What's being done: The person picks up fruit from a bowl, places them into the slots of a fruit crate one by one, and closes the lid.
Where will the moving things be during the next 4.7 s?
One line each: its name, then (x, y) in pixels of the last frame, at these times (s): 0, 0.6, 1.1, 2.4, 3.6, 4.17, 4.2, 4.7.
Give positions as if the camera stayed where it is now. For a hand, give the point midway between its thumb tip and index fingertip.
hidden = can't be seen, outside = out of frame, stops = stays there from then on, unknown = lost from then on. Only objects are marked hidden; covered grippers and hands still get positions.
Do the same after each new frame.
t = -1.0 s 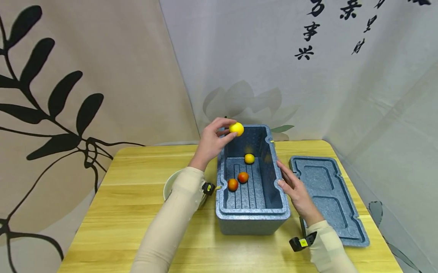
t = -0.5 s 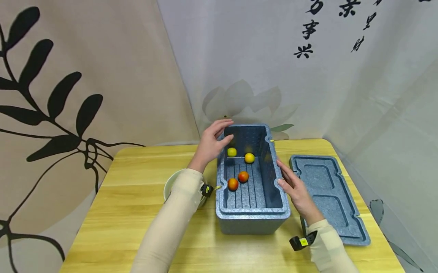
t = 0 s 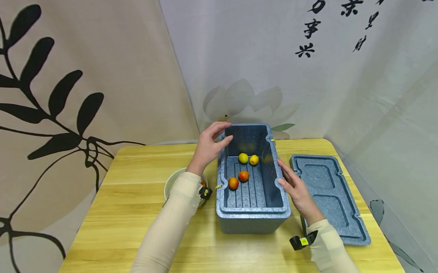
left hand: (227, 131) (206, 135) (190, 151) (195, 182) (198, 188) (198, 187) (198, 187) (193, 180)

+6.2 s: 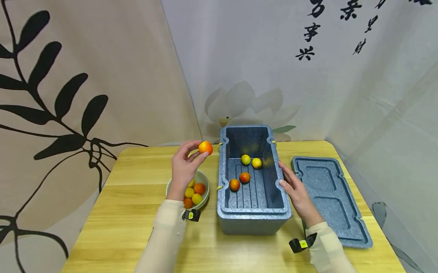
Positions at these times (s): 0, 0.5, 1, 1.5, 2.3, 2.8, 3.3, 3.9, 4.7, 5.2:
red-yellow peach: (205, 148) (225, 138) (240, 130) (242, 130) (262, 201) stops
left hand: (200, 148) (219, 137) (235, 129) (238, 129) (235, 130) (230, 132) (213, 138) (189, 157) (188, 175) (197, 181)

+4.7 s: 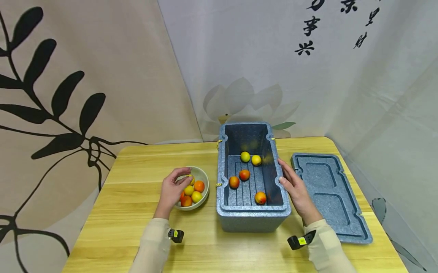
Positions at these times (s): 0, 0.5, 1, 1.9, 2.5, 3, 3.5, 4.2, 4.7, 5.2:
small orange: (199, 186) (199, 186) (199, 185) (197, 182) (194, 176) (192, 167) (194, 160) (200, 150) (209, 142) (215, 134)
left hand: (187, 173) (196, 179) (199, 181) (196, 181) (193, 176) (188, 166) (190, 159) (195, 149) (205, 141) (211, 133)

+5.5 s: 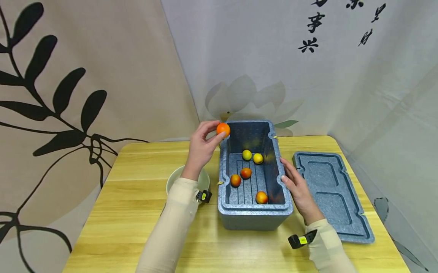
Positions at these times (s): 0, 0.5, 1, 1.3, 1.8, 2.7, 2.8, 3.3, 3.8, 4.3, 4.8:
small orange: (223, 130) (231, 126) (236, 126) (238, 127) (238, 129) (233, 163) stops
left hand: (219, 128) (227, 124) (233, 123) (236, 124) (236, 123) (221, 132) (218, 133) (204, 138) (191, 148) (190, 158) (188, 172)

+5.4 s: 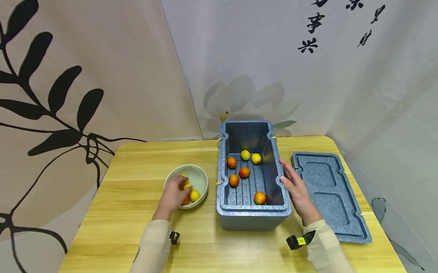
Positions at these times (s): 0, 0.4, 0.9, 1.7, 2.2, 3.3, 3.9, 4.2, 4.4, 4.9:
yellow lemon: (188, 187) (189, 187) (191, 186) (192, 183) (191, 180) (194, 166) (198, 152) (202, 146) (206, 142) (215, 131)
left hand: (186, 183) (187, 186) (188, 186) (190, 183) (188, 180) (190, 166) (194, 152) (197, 147) (201, 143) (210, 133)

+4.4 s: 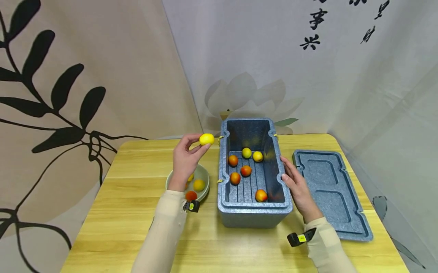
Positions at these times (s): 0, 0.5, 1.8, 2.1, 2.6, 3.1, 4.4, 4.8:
yellow lemon: (207, 140) (216, 129) (237, 122) (240, 122) (259, 183) stops
left hand: (202, 141) (212, 131) (234, 122) (237, 122) (233, 125) (221, 126) (188, 145) (184, 156)

